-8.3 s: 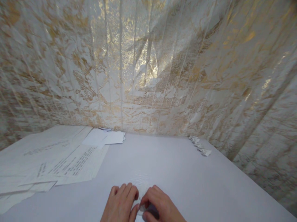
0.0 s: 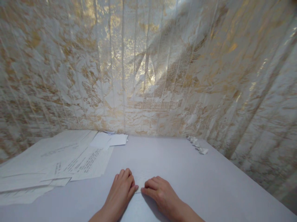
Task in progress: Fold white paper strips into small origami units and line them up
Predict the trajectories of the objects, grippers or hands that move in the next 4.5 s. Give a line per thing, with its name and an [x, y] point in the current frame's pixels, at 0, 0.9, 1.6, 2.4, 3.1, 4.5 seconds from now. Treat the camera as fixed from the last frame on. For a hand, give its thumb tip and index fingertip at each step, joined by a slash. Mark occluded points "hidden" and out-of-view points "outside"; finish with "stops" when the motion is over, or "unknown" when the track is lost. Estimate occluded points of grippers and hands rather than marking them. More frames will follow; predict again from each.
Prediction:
small folded white paper: [140, 188] [147, 186] [147, 194] [151, 196] [150, 196] [148, 197]
left hand: [135, 185]/[134, 189] [139, 186]/[145, 189] [144, 199]/[146, 188] [142, 206]/[144, 207] [143, 197]/[143, 198] [144, 199]/[144, 201]
right hand: [145, 193]/[142, 194] [163, 191]/[155, 190] [157, 190]/[149, 188] [161, 198]/[159, 202] [159, 195]/[159, 198] [155, 200]/[149, 196]

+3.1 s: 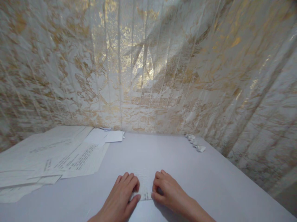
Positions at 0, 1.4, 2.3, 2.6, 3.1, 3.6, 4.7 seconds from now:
left hand: [138, 195]/[138, 196] [139, 197]/[139, 199] [143, 194]/[140, 181] [141, 188]/[140, 189] [140, 188]/[137, 187] [142, 186]/[136, 198] [138, 182]/[141, 183]
right hand: [155, 193]/[154, 196] [150, 198]/[144, 194] [148, 192]/[136, 185] [144, 189]/[135, 183] [144, 190]/[140, 174] [146, 185]/[145, 183] [151, 191]/[147, 197]

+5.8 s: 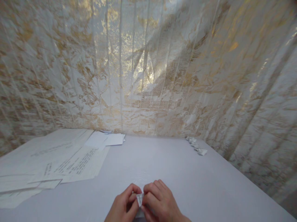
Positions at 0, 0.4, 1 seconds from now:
right hand: [146, 199]/[143, 203] [143, 194]/[147, 201] [144, 188]/[150, 196]

